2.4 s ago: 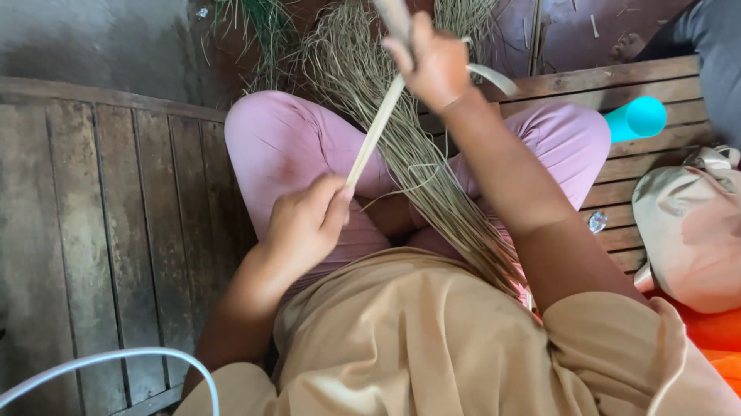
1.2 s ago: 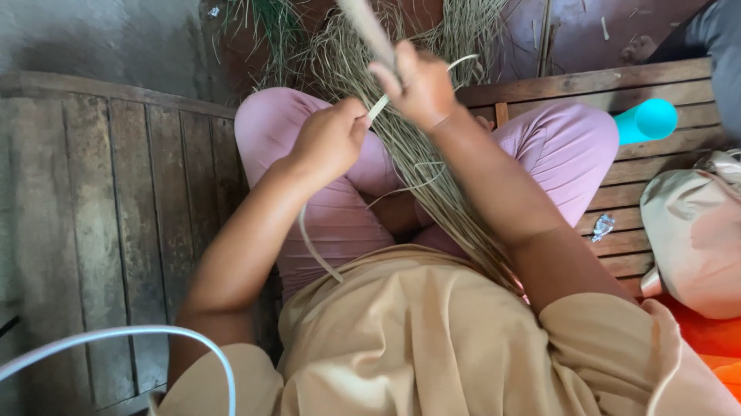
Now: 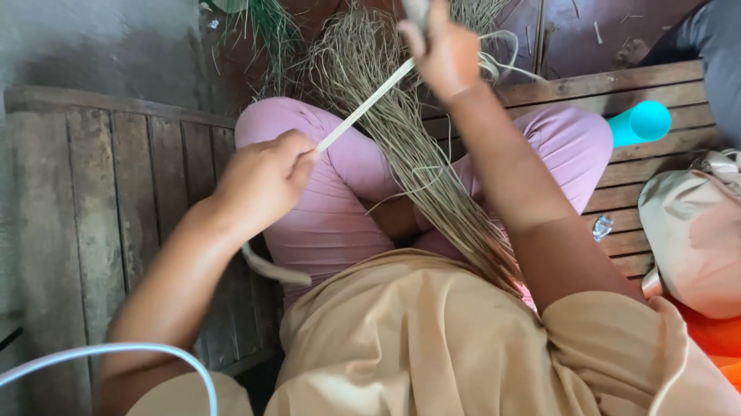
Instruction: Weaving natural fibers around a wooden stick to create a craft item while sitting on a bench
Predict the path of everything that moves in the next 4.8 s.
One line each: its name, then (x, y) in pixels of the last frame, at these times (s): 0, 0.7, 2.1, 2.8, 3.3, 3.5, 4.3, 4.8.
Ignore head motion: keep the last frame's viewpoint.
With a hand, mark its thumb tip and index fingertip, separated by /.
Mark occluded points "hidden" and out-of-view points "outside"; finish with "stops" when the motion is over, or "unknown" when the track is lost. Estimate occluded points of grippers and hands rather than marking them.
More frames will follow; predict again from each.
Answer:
flat wooden stick: (424, 23) (366, 68) (385, 55) (356, 66) (376, 65) (364, 65) (432, 32) (437, 40)
bunch of flat pale fiber strips: (368, 104) (384, 114) (383, 132) (365, 125) (372, 126) (380, 118) (391, 143) (369, 122)
left hand: (311, 157)/(307, 156) (381, 122)/(376, 122) (362, 180)/(357, 184) (353, 149)/(353, 151) (355, 144)/(327, 91) (377, 124)/(373, 115) (346, 224)/(348, 220) (345, 152)/(341, 156)
right hand: (401, 25)/outside (358, 93)/(380, 76) (375, 70)/(396, 64) (349, 94)/(377, 74) (366, 87)/(390, 67) (355, 91)/(384, 75) (417, 39)/(442, 33) (428, 24)/(418, 24)

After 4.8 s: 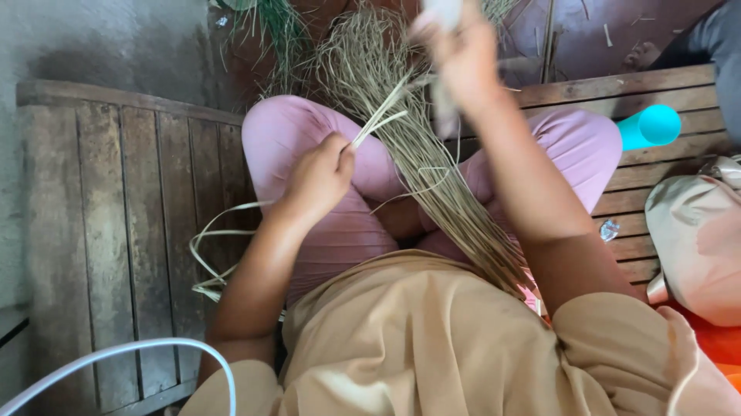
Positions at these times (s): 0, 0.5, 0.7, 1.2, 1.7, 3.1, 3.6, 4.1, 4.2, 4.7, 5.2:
flat wooden stick: (442, 40) (423, 37) (423, 38) (389, 51) (440, 44) (477, 57) (506, 44) (476, 41) (473, 8) (388, 62) (358, 74)
bunch of flat pale fiber strips: (373, 121) (389, 123) (390, 130) (397, 115) (410, 129) (391, 100) (378, 114) (322, 51) (276, 59) (367, 96) (367, 138)
left hand: (349, 151)/(344, 155) (354, 175)/(351, 178) (345, 182)/(351, 188) (398, 124)/(389, 126) (394, 183)/(399, 191) (322, 54)/(303, 69) (265, 184)/(241, 158) (273, 104)/(272, 85) (289, 81)/(290, 54) (383, 130)/(379, 129) (364, 154)/(360, 156)
right hand: (433, 24)/(423, 24) (404, 46)/(433, 38) (406, 51)/(433, 39) (376, 73)/(404, 52) (422, 42)/(443, 43) (460, 12)/(452, 20) outside/(517, 11) (451, 8)/(466, 23) (455, 10)/(460, 23) (370, 76)/(366, 65) (369, 116)/(360, 109)

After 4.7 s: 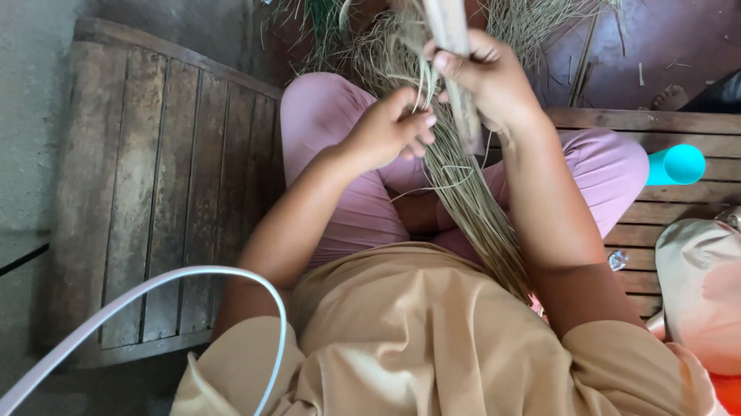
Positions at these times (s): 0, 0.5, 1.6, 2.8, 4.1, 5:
flat wooden stick: (454, 52) (422, 59) hidden (496, 34) hidden hidden
bunch of flat pale fiber strips: (425, 83) (414, 126) (399, 52) (411, 98) (407, 92) (399, 111)
left hand: (433, 119)/(428, 118) (405, 142)/(400, 144) (342, 124)/(347, 122) (372, 150)/(363, 151) (355, 158)/(347, 158) (288, 176)/(295, 191)
right hand: (434, 63)/(430, 52) (424, 102)/(416, 94) unknown

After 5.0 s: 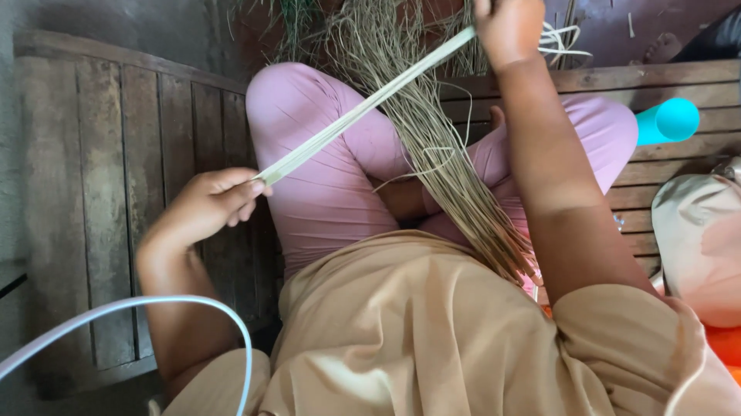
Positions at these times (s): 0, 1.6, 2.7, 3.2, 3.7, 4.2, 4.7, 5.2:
flat wooden stick: hidden (448, 17) (392, 63) (389, 46) (387, 31) (359, 55) (303, 109) (244, 162)
bunch of flat pale fiber strips: (370, 102) (378, 98) (328, 74) (234, 128) (265, 142) (278, 125) (264, 123) (226, 152)
left hand: (259, 184)/(269, 198) (328, 151)/(316, 169) (311, 110)/(321, 124) (205, 184)/(203, 191) (252, 129)/(250, 122) (287, 160)/(261, 157) (277, 159)/(276, 155) (220, 121)/(235, 120)
right hand: outside/(494, 16) (429, 11)/(432, 26) (352, 22)/(345, 35) unknown

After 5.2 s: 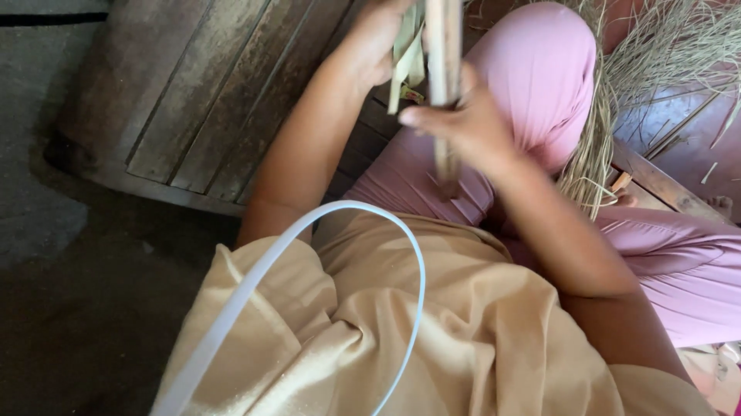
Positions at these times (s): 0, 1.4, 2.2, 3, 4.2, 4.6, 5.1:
flat wooden stick: (445, 69) (515, 61) (610, 77) (579, 106) (706, 153) (683, 174) (577, 148)
bunch of flat pale fiber strips: (408, 40) (455, 47) (384, 69) (346, 92) (690, 109) (693, 147) hidden
left hand: (433, 3)/(442, 14) (415, 75)/(414, 86) (340, 144)/(328, 142) (324, 145)/(337, 145) (705, 158)/(697, 144) (657, 145)/(670, 153) (635, 117)/(618, 123)
right hand: (405, 112)/(434, 67) (492, 49)/(501, 36) (672, 10)/(633, 22) (632, 60)/(622, 66) (694, 179)/(658, 175) (683, 170)/(655, 163) unknown

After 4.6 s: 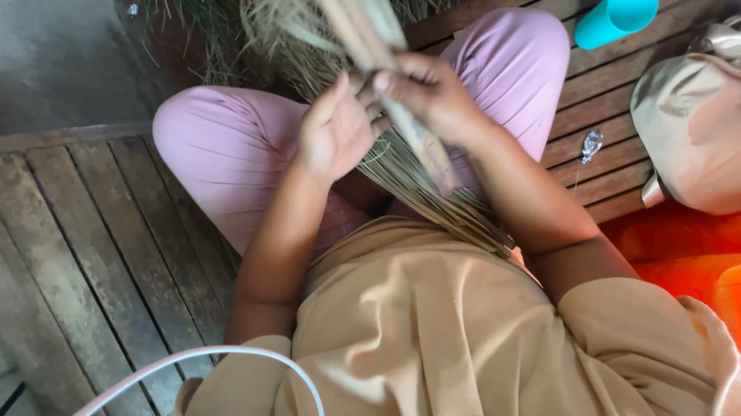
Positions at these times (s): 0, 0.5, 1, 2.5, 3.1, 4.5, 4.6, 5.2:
flat wooden stick: (388, 81) (343, 121) (350, 136) (354, 124) (346, 125) stops
bunch of flat pale fiber strips: (388, 40) hidden hidden (561, 131) (550, 107) (558, 118) stops
left hand: (345, 89)/(373, 70) (329, 75)/(355, 63) (341, 94)/(368, 90) (346, 82)/(366, 86) (337, 85)/(359, 88) stops

